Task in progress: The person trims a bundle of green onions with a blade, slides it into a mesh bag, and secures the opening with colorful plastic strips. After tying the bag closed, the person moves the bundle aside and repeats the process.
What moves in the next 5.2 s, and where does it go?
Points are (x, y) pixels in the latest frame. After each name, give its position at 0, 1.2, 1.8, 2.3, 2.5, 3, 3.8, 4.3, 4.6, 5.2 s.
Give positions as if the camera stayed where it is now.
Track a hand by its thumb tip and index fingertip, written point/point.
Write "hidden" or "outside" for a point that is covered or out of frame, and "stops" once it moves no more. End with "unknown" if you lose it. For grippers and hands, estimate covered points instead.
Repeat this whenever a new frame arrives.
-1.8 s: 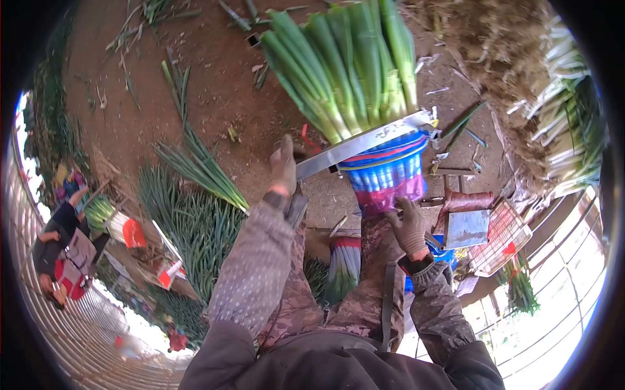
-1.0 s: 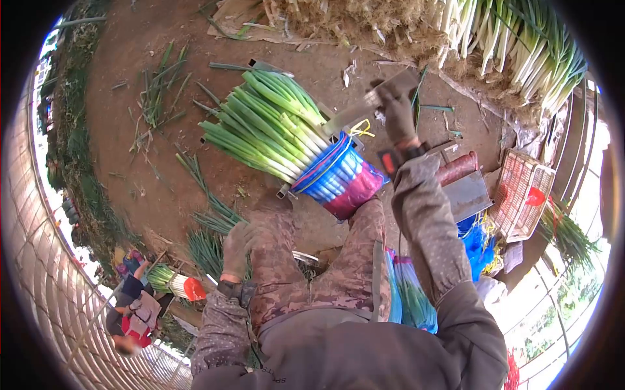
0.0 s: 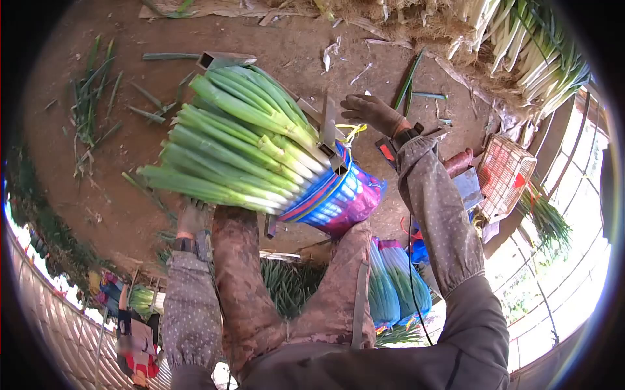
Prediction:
bundle of green onions: (269, 151) (268, 141) (273, 154) (290, 177) (291, 183) (287, 191) (322, 245) (354, 253) (355, 253) (346, 255)
blue mesh drawstring bag: (337, 198) (325, 211) hidden hidden hidden hidden (327, 172) (348, 185) (335, 186) (327, 191)
left hand: (187, 188)/(194, 183) (174, 174)/(190, 166) (175, 174)/(189, 167) (178, 164)/(191, 156) (178, 161)/(192, 151) (182, 172)/(199, 160) (267, 209)/(290, 209) (343, 274)/(348, 261) (349, 286)/(352, 272) (343, 286)/(340, 270)
right hand: (353, 107)/(341, 103) (285, 52)/(293, 43) (291, 53)/(296, 43) (294, 63)/(296, 50) (291, 81)/(291, 66) (251, 133)/(242, 124) (343, 209)/(331, 204) (389, 254)/(378, 245) (382, 269)/(366, 236) (353, 285)/(338, 267)

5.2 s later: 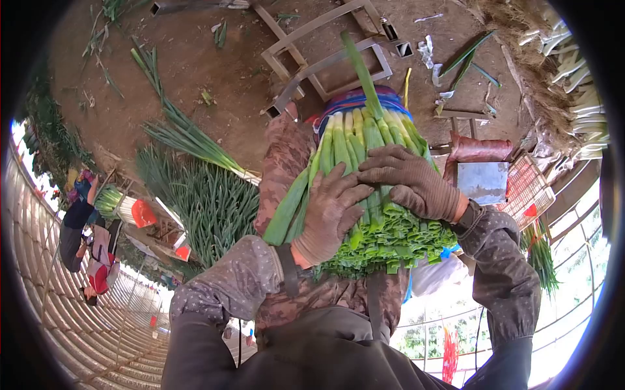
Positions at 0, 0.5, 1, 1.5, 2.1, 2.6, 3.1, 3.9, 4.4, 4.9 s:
bundle of green onions: (366, 180) (369, 181) (395, 174) (392, 161) (412, 154) (431, 160) (435, 163) (435, 153) (420, 160) (413, 168)
blue mesh drawstring bag: (361, 102) (370, 103) (403, 101) (406, 94) (430, 92) (447, 107) (454, 114) (399, 106) (432, 113) (435, 114)
left hand: (363, 209)/(364, 185) (336, 209)/(311, 170) (343, 213)/(330, 176) (348, 149)/(327, 135) (365, 67)/(400, 103) (424, 167)/(441, 145) (431, 210)/(445, 184) (435, 207)/(446, 182) (438, 205)/(449, 183) (415, 151)/(418, 136)
right hand: (391, 203)/(367, 174) (375, 204)/(359, 179) (388, 212)/(370, 188) (390, 206)/(374, 187) (394, 206)/(379, 185) (398, 221)/(388, 203) (473, 245)/(464, 225) (424, 134)/(419, 134) (452, 178)/(445, 178) (446, 185)/(441, 172)

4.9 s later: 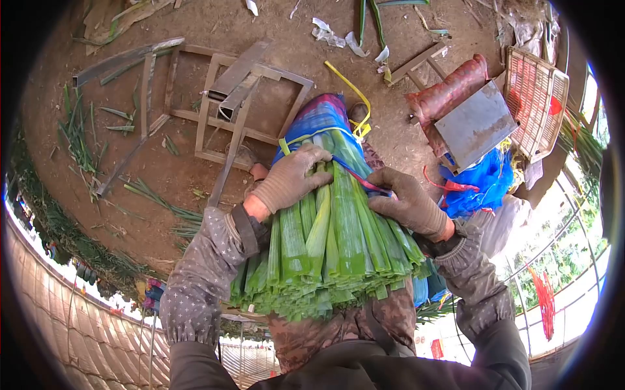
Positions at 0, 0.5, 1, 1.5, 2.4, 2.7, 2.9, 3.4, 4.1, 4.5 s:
bundle of green onions: (327, 205) (327, 216) (325, 214) (317, 217) (317, 207) (325, 237) (322, 218) (319, 218) (312, 226) (318, 216)
blue mesh drawstring bag: (322, 127) (323, 133) (317, 131) (301, 130) (303, 130) (294, 134) (289, 137) (286, 140) (280, 144) (312, 136)
short pale green onion leaf: (320, 222) (320, 222) (320, 222) (302, 217) (410, 40) hidden (49, 322) hidden hidden hidden
left hand: (327, 180)/(329, 157) (329, 173)/(328, 158) (312, 165)/(325, 150) (319, 166)/(323, 147) (313, 170)/(322, 147) (318, 162)/(325, 142) (317, 163)/(326, 146) (313, 165)/(325, 145) (305, 160)/(314, 147) (283, 149)/(289, 142)
right hand: (372, 204)/(366, 187) (371, 211)/(364, 186) (391, 169)/(384, 145) (329, 208)/(309, 202) (412, 40)/(407, 41) (48, 254)/(29, 217) (201, 70)/(201, 51) (364, 154)/(360, 151) (349, 179)/(350, 175) (351, 184)/(349, 175)

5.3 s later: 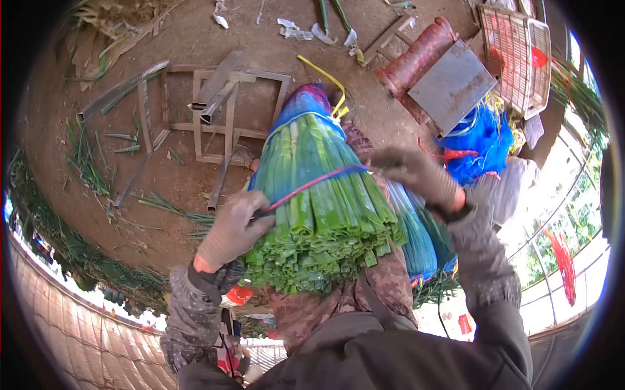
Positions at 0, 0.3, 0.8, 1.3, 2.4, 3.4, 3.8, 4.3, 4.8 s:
bundle of green onions: (314, 190) (322, 188) (338, 190) (336, 208) (334, 215) (336, 213) (329, 200) (328, 205) (292, 229)
blue mesh drawstring bag: (307, 146) (316, 143) (342, 149) (343, 165) (342, 180) (346, 178) (337, 171) (335, 177) (287, 181)
long pale green onion leaf: hidden hidden hidden hidden (386, 225) (232, 348) (186, 193) (183, 164) (183, 164)
left hand: (268, 220)/(264, 209) (266, 217)/(267, 208) (287, 203)/(278, 187) (296, 221)/(297, 206) (309, 250)/(325, 247) (305, 245)/(321, 245) (303, 243)/(319, 243) (308, 242)/(322, 241) (330, 253)/(335, 248)
right hand: (386, 174)/(376, 159) (370, 176)/(362, 164) (386, 224)/(387, 223) (364, 244)/(384, 243) (398, 218)/(393, 204) (436, 222)/(436, 205) (375, 205)/(373, 193) (375, 266)/(378, 249) (317, 229)/(292, 206)

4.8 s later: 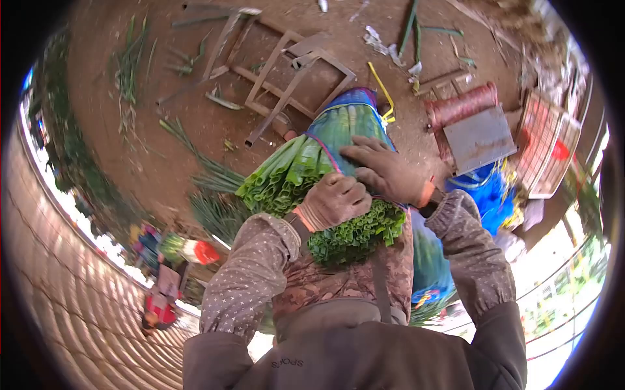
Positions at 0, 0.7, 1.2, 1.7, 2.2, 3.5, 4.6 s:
bundle of green onions: (337, 171) (335, 166) (318, 179) (318, 179) (316, 179) (315, 176) (300, 188)
blue mesh drawstring bag: (352, 132) (268, 153) (246, 173) (291, 144) (283, 148) (251, 193) (230, 204)
left hand: (355, 205)/(363, 201) (381, 211)/(385, 199) (271, 184)/(280, 189) (317, 156)/(323, 156) (304, 154)/(310, 155) (268, 249)/(274, 255) (254, 240)/(260, 243)
right hand: (359, 176)/(348, 151) (255, 205)/(255, 200) (262, 217)/(269, 208) (262, 214)/(269, 204) (260, 213)/(267, 204) (275, 234)/(267, 213) (243, 254)/(237, 244)

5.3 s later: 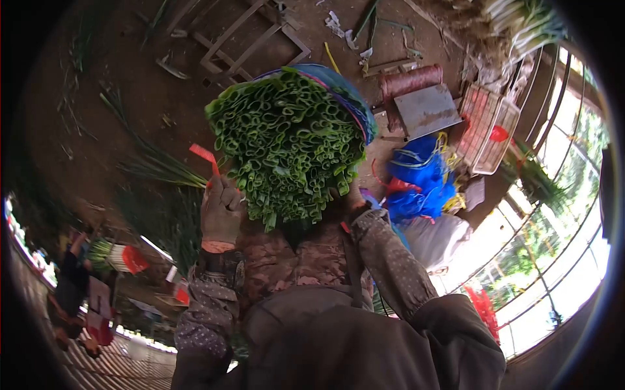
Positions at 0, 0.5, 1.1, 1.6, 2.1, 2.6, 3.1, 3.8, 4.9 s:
bundle of green onions: (291, 141) (275, 137) (301, 151) (298, 152) (286, 142) (304, 152) (304, 152) (304, 152) (362, 116)
blue mesh drawstring bag: (327, 97) (331, 98) (318, 108) (251, 120) (213, 144) outside (318, 188) (366, 191) (356, 117)
left hand: (216, 176)/(224, 182) (225, 180)/(230, 179) (232, 302)/(235, 311) (192, 301)/(209, 306) (199, 370)/(209, 369) (68, 361)/(42, 302) (264, 210)/(274, 204) outside (368, 179)/(356, 131)
right hand: (331, 178)/(329, 166) (331, 174)/(329, 162) (370, 138)/(374, 128) (257, 114)/(253, 113) (212, 251)/(179, 226) outside (351, 68)/(322, 78) (270, 363)/(253, 354) (419, 106)/(415, 118)

